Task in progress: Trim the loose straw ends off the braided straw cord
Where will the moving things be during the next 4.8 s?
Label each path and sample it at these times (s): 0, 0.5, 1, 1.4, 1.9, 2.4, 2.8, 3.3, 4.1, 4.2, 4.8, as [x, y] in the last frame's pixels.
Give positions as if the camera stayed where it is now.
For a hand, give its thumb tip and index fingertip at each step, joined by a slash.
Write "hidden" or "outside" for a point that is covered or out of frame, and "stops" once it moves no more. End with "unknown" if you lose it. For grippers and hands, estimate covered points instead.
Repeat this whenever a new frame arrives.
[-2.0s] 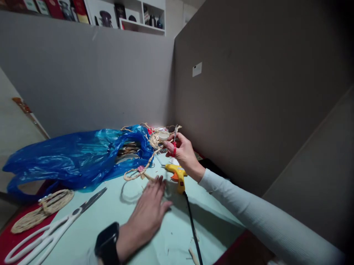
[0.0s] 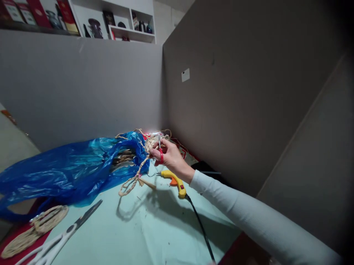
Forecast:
small red-handled scissors: [161, 152] [154, 147] [152, 149] [160, 150] [167, 152] [168, 149] [154, 172] [163, 162] [165, 156] stops
braided straw cord: [144, 163] [139, 158] [137, 159] [149, 158] [155, 162] [152, 162] [147, 161] [153, 162] stops
left hand: [201, 257]/[204, 240] [177, 204]/[174, 184] [132, 172]/[138, 170] [148, 163]/[150, 173] [149, 170]/[149, 180] [146, 166]/[149, 174] [140, 169]/[143, 165] [148, 168]/[151, 164] [148, 168]/[146, 162] [148, 171]/[150, 160] [151, 165]/[151, 171]
right hand: [147, 149]/[154, 148] [142, 146]/[148, 145] [140, 149]/[146, 148] [149, 152]/[154, 148] [156, 153]/[160, 150] [161, 149]/[164, 143] [144, 179]/[152, 185] [148, 168]/[154, 164] [153, 159]/[157, 159] [153, 158]/[157, 160] [154, 160]/[157, 155]

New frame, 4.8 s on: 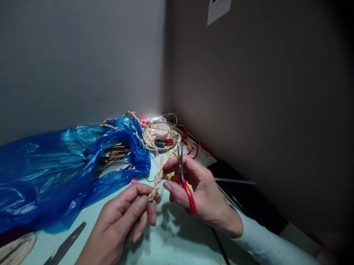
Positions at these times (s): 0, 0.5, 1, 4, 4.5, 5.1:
small red-handled scissors: [183, 181] [180, 187] [177, 188] [157, 203] [188, 173] [174, 193]
braided straw cord: [157, 185] [158, 185] [154, 188] hidden [155, 188] [148, 183]
left hand: [155, 191]/[156, 200] [156, 196]/[155, 203] [155, 195]/[148, 191] unknown
right hand: [162, 186]/[165, 173] [154, 196]/[167, 185] [152, 207]/[165, 180] [157, 201]/[159, 199] [165, 176]/[169, 173] [155, 213]/[166, 200]

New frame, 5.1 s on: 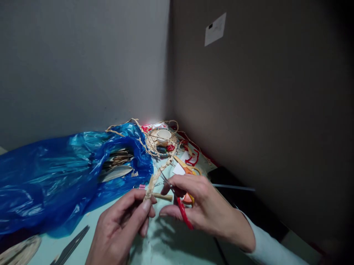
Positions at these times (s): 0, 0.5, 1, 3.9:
small red-handled scissors: [176, 196] [179, 202] [164, 202] [206, 164]
braided straw cord: [152, 186] [154, 187] [156, 189] [178, 198]
left hand: [155, 199]/[155, 206] [147, 202]/[153, 191] [146, 206]/[156, 196] [168, 217]/[171, 213]
right hand: [158, 215]/[168, 203] [168, 211]/[177, 200] [162, 206]/[165, 200] [190, 165]/[190, 154]

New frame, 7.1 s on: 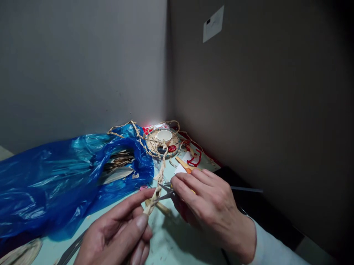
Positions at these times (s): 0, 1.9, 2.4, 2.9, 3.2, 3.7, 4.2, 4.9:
small red-handled scissors: [172, 194] [200, 177] [192, 177] [190, 185] [178, 210] [181, 207] [182, 241] outside
braided straw cord: hidden [173, 204] [173, 208] [159, 202] [154, 203] [156, 207] [76, 225] outside
right hand: [176, 190]/[172, 185] [182, 180]/[185, 183] [172, 178]/[176, 177] [167, 194]/[169, 185] [154, 233]/[155, 214] [161, 222]/[170, 219] [167, 256]/[168, 234] unknown

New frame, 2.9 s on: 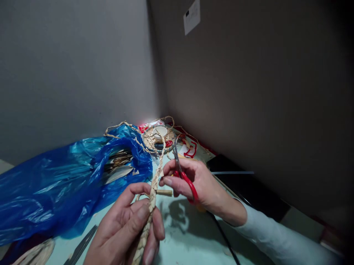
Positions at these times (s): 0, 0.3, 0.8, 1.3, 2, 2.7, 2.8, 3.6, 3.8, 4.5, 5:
small red-handled scissors: [181, 172] [172, 195] [174, 193] [180, 223] outside [138, 252] [141, 248] [132, 263] [134, 257] stops
braided straw cord: [154, 191] [150, 192] [153, 196] [80, 219] outside [114, 255] [118, 255] outside outside outside outside
left hand: [158, 200]/[155, 194] [152, 194]/[146, 183] [151, 193]/[156, 184] [88, 236]/[95, 241] outside outside outside outside outside outside outside
right hand: [160, 182]/[163, 175] [150, 217]/[152, 202] [158, 207]/[166, 205] [167, 237]/[167, 220] outside outside [127, 261]/outside [141, 247]/[146, 256] [141, 244]/[148, 252] [146, 242]/[150, 250] [146, 244]/[153, 254]

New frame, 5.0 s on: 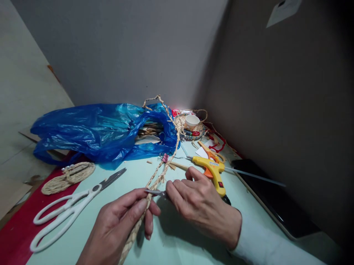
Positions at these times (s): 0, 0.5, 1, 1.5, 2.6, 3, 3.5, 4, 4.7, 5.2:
small red-handled scissors: [163, 194] [176, 177] [167, 184] [168, 183] [167, 186] [167, 185] [164, 188] [165, 187] [163, 191] [163, 189]
braided straw cord: [153, 190] [145, 176] [144, 178] [150, 183] [147, 185] [146, 183] [157, 186] [158, 189] [148, 182] [152, 179]
left hand: [155, 197]/[159, 201] [144, 186]/[140, 183] [145, 184]/[143, 184] [150, 193]/[148, 197] [154, 194]/[153, 195] [151, 193]/[151, 191] [159, 199]/[162, 205] [161, 197]/[157, 206] [150, 188]/[152, 200] [157, 196]/[155, 193]
right hand: [175, 188]/[175, 199] [183, 185]/[179, 182] [171, 185]/[171, 183] [180, 177]/[169, 171] [177, 179]/[168, 174] [176, 179]/[168, 174] [177, 183]/[166, 175] [174, 182]/[167, 174] [178, 184]/[165, 177] [173, 185]/[166, 178]

